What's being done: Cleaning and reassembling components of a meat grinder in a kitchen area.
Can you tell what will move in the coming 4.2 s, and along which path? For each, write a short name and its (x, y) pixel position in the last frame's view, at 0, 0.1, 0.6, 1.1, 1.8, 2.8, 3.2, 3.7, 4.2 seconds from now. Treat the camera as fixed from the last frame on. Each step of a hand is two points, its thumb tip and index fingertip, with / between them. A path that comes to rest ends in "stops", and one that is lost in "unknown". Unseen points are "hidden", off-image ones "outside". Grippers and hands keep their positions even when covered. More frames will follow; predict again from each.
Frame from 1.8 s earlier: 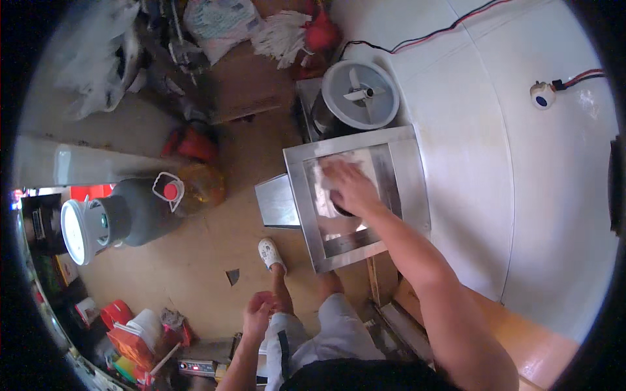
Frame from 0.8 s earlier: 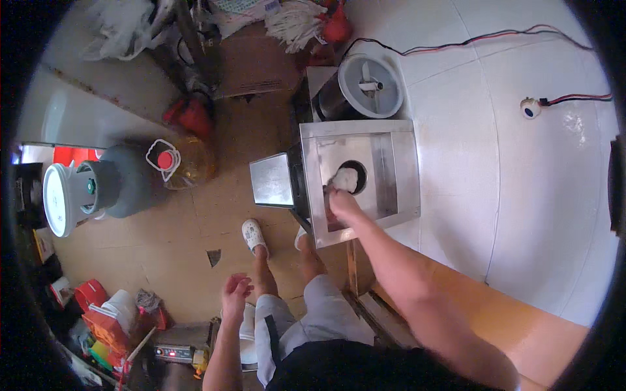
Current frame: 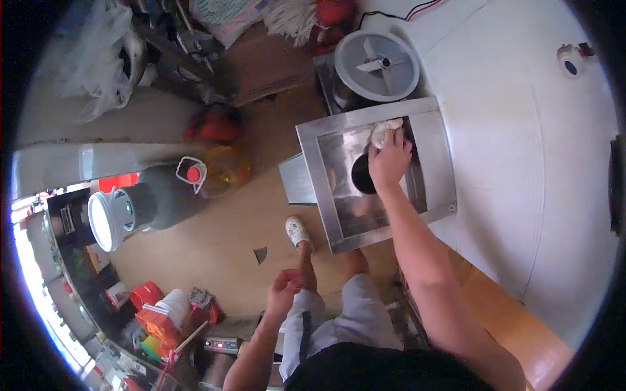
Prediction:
white cleaning cloth: (385, 132) (375, 135) (345, 213) (337, 150) (375, 205) (328, 214) (419, 245) (305, 293) (366, 208)
left hand: (295, 278)/(298, 273) (294, 280)/(296, 275) (295, 277)/(297, 273) (298, 283)/(301, 278) (302, 272)/(304, 267) (278, 288)/(280, 283) (268, 284)/(271, 279) (268, 278)/(269, 274) (315, 199)/(300, 185)
right hand: (378, 147)/(391, 127) (371, 150)/(373, 136) (355, 223)/(354, 221) (335, 160)/(333, 149) (384, 207)/(386, 204) (340, 225)/(332, 223) (421, 245)/(431, 236) (316, 294)/(316, 281) (370, 216)/(371, 186)

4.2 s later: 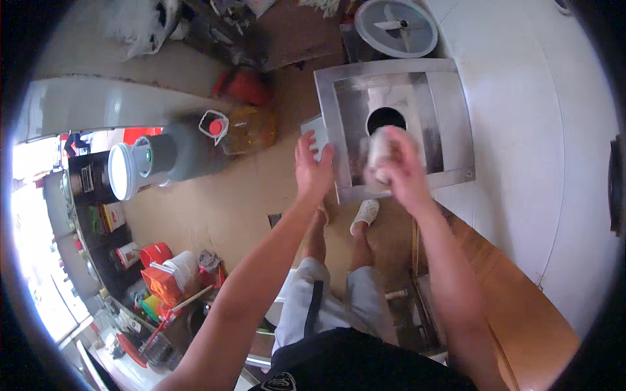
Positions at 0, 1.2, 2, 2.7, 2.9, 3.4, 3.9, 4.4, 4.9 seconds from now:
white cleaning cloth: (379, 156) (373, 132) (394, 121) (392, 120) (395, 117) (394, 119) (397, 121) (394, 124) (397, 118)
left hand: (329, 147)/(316, 134) (348, 130)/(322, 111) (351, 130)/(323, 110) (349, 131)/(322, 109) (352, 129)/(325, 108) stops
right hand: (383, 165)/(386, 134) (371, 125)/(373, 125) (409, 112)/(413, 108) (409, 111)/(415, 113) (409, 103)/(409, 102) (407, 108)/(409, 110) (410, 112)/(410, 113) (406, 114)/(406, 119) (411, 105)/(412, 99)

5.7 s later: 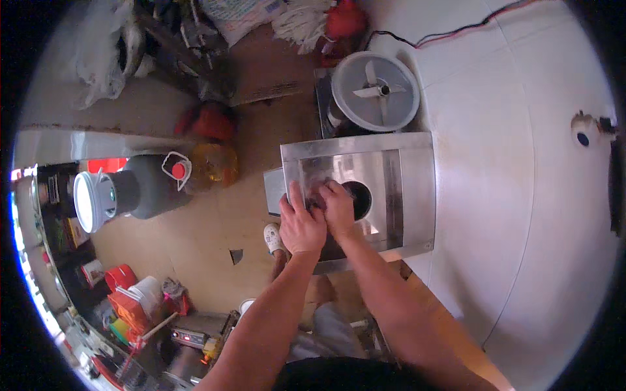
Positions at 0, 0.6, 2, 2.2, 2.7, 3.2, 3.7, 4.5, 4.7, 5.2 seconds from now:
white cleaning cloth: (318, 192) (348, 196) (342, 188) (344, 189) (340, 190) hidden hidden hidden hidden hidden
right hand: (322, 189)/(320, 185) (362, 205)/(358, 200) (338, 185)/(337, 182) (342, 186)/(342, 183) (335, 209)/(334, 207) (337, 199)/(339, 202) (344, 194)/(346, 197) (347, 216)/(349, 205) (347, 197)/(350, 195) (346, 204)/(350, 206)

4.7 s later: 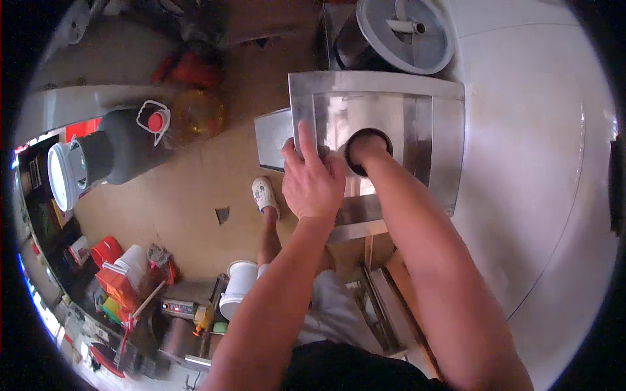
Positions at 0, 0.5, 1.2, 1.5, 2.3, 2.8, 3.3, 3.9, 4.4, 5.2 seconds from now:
right hand: (352, 150)/(355, 148) (351, 158)/(355, 160) (348, 154)/(351, 152) (350, 157)/(351, 158) (334, 154)/(330, 148) (357, 155)/(357, 155) (365, 150)/(365, 150) (344, 141)/(341, 143) (342, 147)/(344, 147) (339, 147)/(339, 146)

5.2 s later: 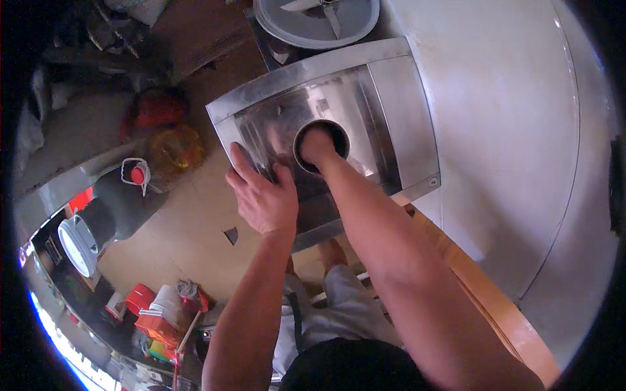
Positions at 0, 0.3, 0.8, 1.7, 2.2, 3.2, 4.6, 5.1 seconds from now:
white cleaning cloth: hidden hidden (305, 156) (323, 140) hidden hidden hidden hidden
right hand: (304, 144)/(305, 143) (310, 146)/(312, 134) (307, 155)/(307, 149) (337, 149)/(352, 131) (307, 147)/(310, 147) (313, 144)/(322, 136) (315, 224)/(316, 216) (317, 210)/(317, 201)

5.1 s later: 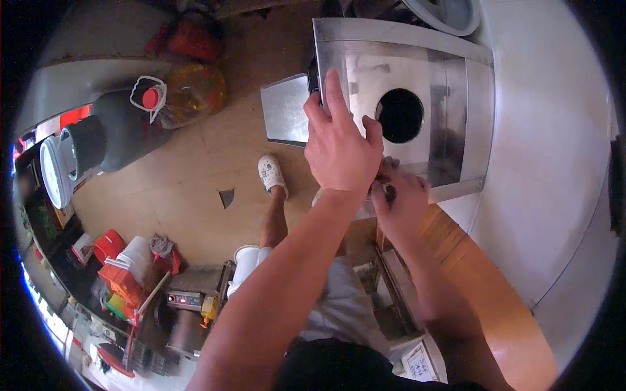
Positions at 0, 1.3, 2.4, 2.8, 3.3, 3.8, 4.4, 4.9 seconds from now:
white cleaning cloth: hidden hidden (328, 112) (322, 101) (314, 103) (355, 91) (330, 146) (348, 108)
left hand: (361, 122)/(328, 76) (334, 112)/(340, 112) (334, 121)/(332, 107) (324, 108)/(307, 84) (315, 113)/(300, 101) (352, 111)/(350, 90) (321, 130)/(333, 132) (343, 136)/(350, 115)
right hand: (382, 180)/(382, 172) (374, 108)/(363, 106) (339, 13)/(346, 14) (347, 11)/(349, 14) (345, 9)/(346, 12) (346, 8)/(348, 13) (351, 10)/(351, 12) (356, 8)/(356, 12)

